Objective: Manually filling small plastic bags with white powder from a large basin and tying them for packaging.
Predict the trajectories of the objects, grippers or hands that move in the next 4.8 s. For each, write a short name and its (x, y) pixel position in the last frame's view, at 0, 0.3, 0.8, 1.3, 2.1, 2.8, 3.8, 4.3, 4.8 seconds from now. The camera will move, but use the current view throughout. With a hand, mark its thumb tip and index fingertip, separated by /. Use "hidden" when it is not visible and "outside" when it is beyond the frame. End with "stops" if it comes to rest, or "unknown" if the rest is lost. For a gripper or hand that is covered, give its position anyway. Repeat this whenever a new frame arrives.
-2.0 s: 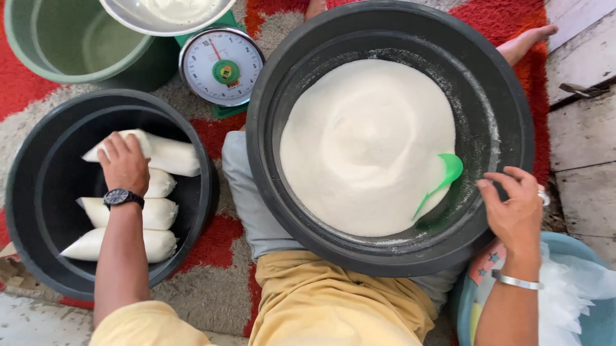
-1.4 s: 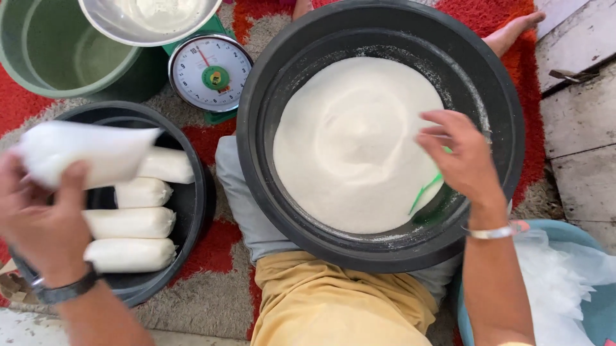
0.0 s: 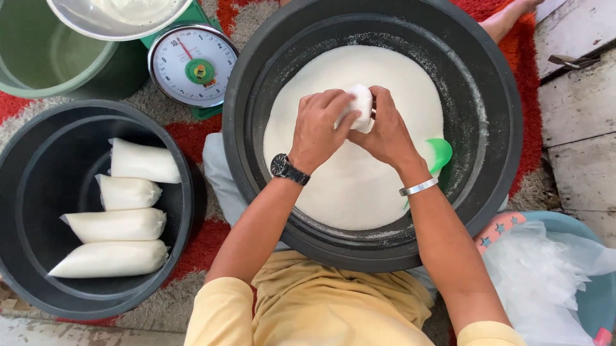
left hand: (360, 112)/(357, 95) (348, 99)/(351, 96) (349, 105)/(352, 103) (351, 113)/(350, 109) (355, 116)/(352, 111) (352, 113)/(353, 111) (345, 113)/(342, 105) (344, 104)/(356, 100) (342, 104)/(349, 99)
right hand: (345, 129)/(367, 92) (346, 134)/(368, 95) (361, 105)/(355, 93) (358, 108)/(356, 106) (363, 108)/(361, 105) (366, 101)/(366, 97) (380, 105)/(382, 103) (373, 101)/(372, 96) (378, 101)/(379, 96)

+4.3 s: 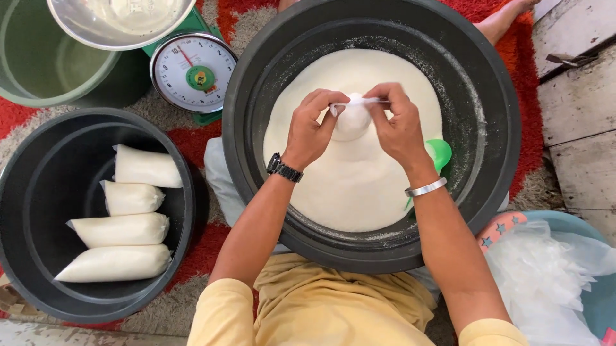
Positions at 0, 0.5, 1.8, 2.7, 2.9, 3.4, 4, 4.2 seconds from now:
long clear plastic bag of white powder: (352, 116) (352, 120) (367, 98) (428, 92) (433, 92) (440, 94) stops
left hand: (340, 105)/(351, 100) (337, 105)/(344, 100) (367, 74)/(373, 64) (360, 87)/(363, 82) (362, 87)/(365, 82) (366, 91)/(369, 84) stops
right hand: (367, 102)/(366, 96) (372, 101)/(373, 97) (383, 145)/(381, 92) (467, 81)/(476, 74) (475, 77)/(481, 76) (488, 77)/(489, 86) (493, 78)/(493, 80) (495, 80)/(495, 82)

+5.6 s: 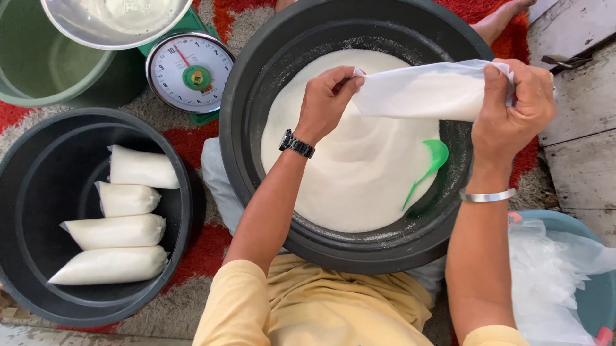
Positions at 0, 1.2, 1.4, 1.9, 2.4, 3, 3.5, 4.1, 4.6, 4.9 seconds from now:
long clear plastic bag of white powder: (430, 91) (447, 98) (447, 98) (448, 98) (447, 95) (417, 100) (403, 87) (506, 147) hidden hidden
left hand: (359, 83)/(364, 76) (367, 86)/(370, 78) (366, 85)/(369, 76) (363, 85)/(368, 77) (360, 85)/(363, 79) (352, 100)/(360, 92) (361, 93)/(369, 82) (356, 121)/(366, 98) (124, 163)/(108, 153) (160, 198)/(119, 178)
right hand: (489, 65)/(492, 65) (502, 69)/(515, 67) (500, 71)/(517, 71) (499, 69)/(517, 69) (491, 62)/(512, 58) (418, 59)/(432, 51) (427, 59)/(405, 48) (521, 177)/(512, 163) unknown

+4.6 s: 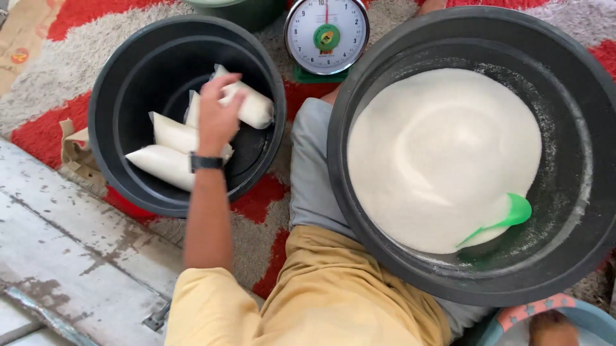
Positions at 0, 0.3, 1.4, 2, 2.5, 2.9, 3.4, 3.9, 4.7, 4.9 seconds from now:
short clear plastic bag of white powder: (195, 113) (204, 116) (186, 118) (176, 81) (487, 116) (499, 140) (495, 143) stops
left hand: (249, 96)/(241, 81) (238, 139)/(214, 105) (201, 120)/(182, 107) (184, 94)/(166, 81) (473, 142)/(508, 82) (490, 136)/(511, 112) (503, 121)/(512, 124) (503, 136)/(513, 126) (492, 140)/(499, 133) (498, 139)/(501, 134)

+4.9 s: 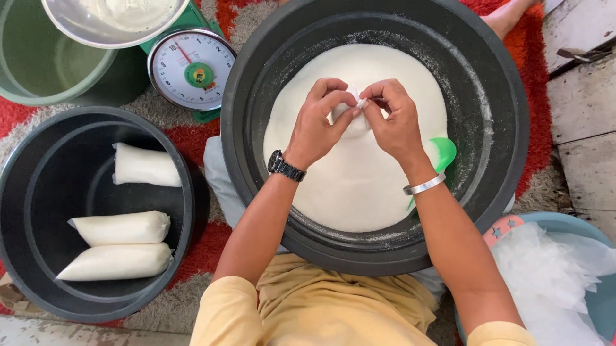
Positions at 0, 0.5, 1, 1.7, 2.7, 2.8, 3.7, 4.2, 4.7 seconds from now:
left hand: (355, 109)/(353, 104) (356, 107)/(358, 107) (360, 111)/(355, 104) (356, 109)/(355, 107) (351, 117)/(353, 101) (349, 116)/(354, 101) (339, 108)/(343, 105) (343, 106)/(345, 104) (341, 103)/(342, 102)
right hand: (366, 100)/(363, 97) (367, 105)/(363, 102) (370, 103)/(366, 99) (368, 105)/(364, 100) (367, 98)/(366, 93) (370, 93)/(367, 91) (374, 99)/(375, 101) stops

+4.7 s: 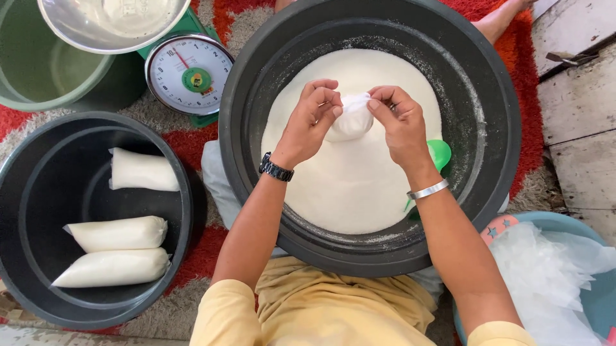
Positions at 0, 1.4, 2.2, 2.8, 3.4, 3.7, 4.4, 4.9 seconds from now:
short clear plastic bag of white powder: (351, 118) (356, 130) (351, 125) (380, 117) (418, 89) (453, 91) (482, 83) (477, 76)
left hand: (339, 107)/(340, 105) (356, 108)/(359, 103) (337, 98)/(340, 97) (382, 103)/(387, 98) (372, 62)/(376, 48) (379, 88)/(388, 81) (402, 102)/(407, 90) (399, 95)/(403, 87)
right hand: (370, 103)/(371, 103) (353, 123)/(374, 102) (373, 111)/(373, 109) (397, 98)/(404, 83) (446, 96)/(448, 68) (470, 98)/(501, 58) (521, 60)/(550, 29) (531, 41)/(539, 32)

